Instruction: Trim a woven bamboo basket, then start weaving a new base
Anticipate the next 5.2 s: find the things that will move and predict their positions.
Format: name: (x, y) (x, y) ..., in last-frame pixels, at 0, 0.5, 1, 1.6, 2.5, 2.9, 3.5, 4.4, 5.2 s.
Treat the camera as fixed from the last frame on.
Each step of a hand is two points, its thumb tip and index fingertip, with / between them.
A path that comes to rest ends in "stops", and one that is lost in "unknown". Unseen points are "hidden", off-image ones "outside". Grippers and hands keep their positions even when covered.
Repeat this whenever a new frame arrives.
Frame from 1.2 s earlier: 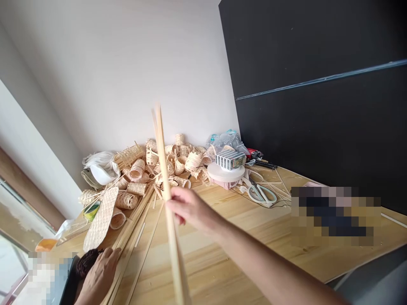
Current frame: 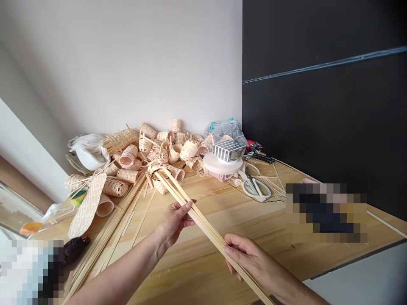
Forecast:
bunch of bamboo strips: (209, 230) (211, 236) (227, 232) (226, 234) (291, 229) (307, 231) (303, 241) (261, 243) (240, 248)
left hand: (194, 203)/(195, 204) (194, 213)/(195, 219) (161, 186)/(162, 177) (170, 190)/(174, 185) (216, 221)/(213, 206) outside/(248, 267) (215, 233)/(209, 211) (175, 267)/(178, 251) (212, 263)/(219, 241)
right hand: (222, 246)/(231, 258) (227, 259)/(231, 268) (244, 264)/(248, 270) (237, 260)/(240, 261) (306, 256)/(306, 269) (319, 259)/(321, 273) (318, 272)/(319, 285) (281, 275)/(285, 286) (254, 277)/(257, 283)

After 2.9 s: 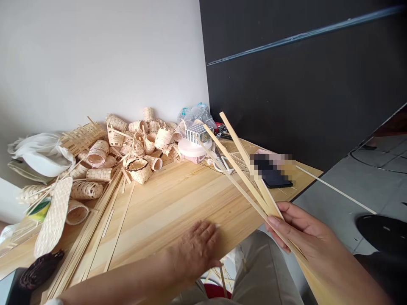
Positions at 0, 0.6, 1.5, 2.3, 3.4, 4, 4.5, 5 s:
bunch of bamboo strips: (256, 191) (254, 199) (227, 209) (212, 218) (209, 214) (217, 203) (209, 201) (208, 199)
single bamboo strip: hidden hidden hidden hidden (196, 232) (197, 232) (186, 219) (186, 219)
single bamboo strip: hidden hidden hidden hidden (197, 214) (203, 226) (190, 216) (190, 216)
left hand: (224, 263)/(220, 231) (193, 211)/(186, 194) (158, 252)/(161, 237) (191, 238)/(196, 217) (186, 219)/(189, 204) (183, 217)/(182, 200) (149, 178)/(150, 166) (140, 174)/(144, 165)
right hand: (264, 209)/(266, 219) (264, 219)/(265, 228) (241, 230)/(245, 237) (224, 238)/(227, 241) (213, 228)/(216, 231) (222, 220)/(227, 225) (221, 220)/(223, 224) (221, 219)/(221, 219)

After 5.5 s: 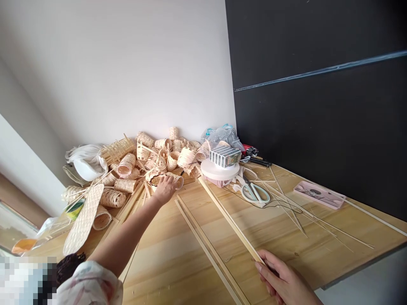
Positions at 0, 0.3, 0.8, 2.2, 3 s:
small woven basket with dark rim: (158, 183) (158, 183) (158, 183) (164, 188) (175, 184)
small woven bamboo tube: (177, 181) (177, 179) (156, 160) (161, 179) (171, 178)
left hand: (173, 187)/(178, 182) (178, 182)/(180, 181) (158, 163)/(155, 168) (160, 186)/(157, 185) (170, 186)/(171, 180)

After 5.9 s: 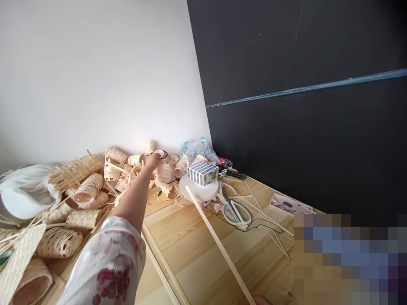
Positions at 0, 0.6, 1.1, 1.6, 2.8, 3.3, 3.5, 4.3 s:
bunch of bamboo strips: hidden (226, 265) (221, 291) outside (202, 290) outside outside (188, 283)

